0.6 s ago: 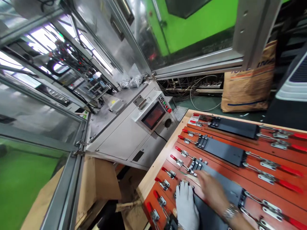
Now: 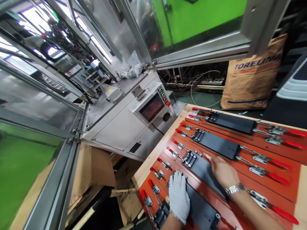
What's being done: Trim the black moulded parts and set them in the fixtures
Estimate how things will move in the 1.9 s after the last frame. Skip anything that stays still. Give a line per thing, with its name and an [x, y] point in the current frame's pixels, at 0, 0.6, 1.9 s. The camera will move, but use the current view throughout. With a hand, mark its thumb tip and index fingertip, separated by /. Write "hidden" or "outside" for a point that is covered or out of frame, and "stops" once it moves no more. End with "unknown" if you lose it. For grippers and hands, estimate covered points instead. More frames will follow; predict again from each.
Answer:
small trimming knife: [207, 157] [197, 163] [200, 169]
right hand: [204, 165]/[205, 164] [198, 162]/[201, 162] [199, 173]/[199, 171]

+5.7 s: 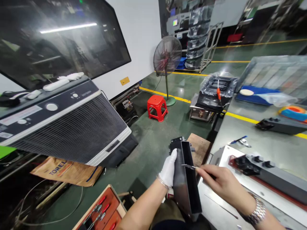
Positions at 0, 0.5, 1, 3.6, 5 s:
black moulded plastic housing: hidden [184, 176] hidden hidden [200, 105]
small trimming knife: [194, 168] [190, 156] [187, 146] [219, 79] [215, 90]

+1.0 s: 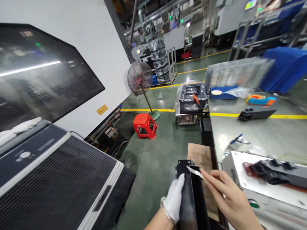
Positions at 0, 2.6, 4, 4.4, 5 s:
black moulded plastic housing: hidden hidden [186, 111] [186, 107] [185, 100]
small trimming knife: [199, 174] [193, 89] [194, 98] stops
right hand: [208, 179]/[199, 169] [194, 88]/[193, 90] [196, 99]/[194, 99] [196, 100]/[194, 98] [193, 101]/[192, 97]

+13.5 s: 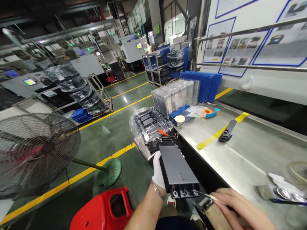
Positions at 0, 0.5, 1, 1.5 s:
black moulded plastic housing: [177, 167] [179, 170] [170, 168] [162, 162]
small trimming knife: hidden [202, 195] [179, 181] [177, 181]
left hand: [165, 149]/[176, 151] [168, 153]/[174, 156] [159, 152]/[166, 155] [154, 148]/[159, 150]

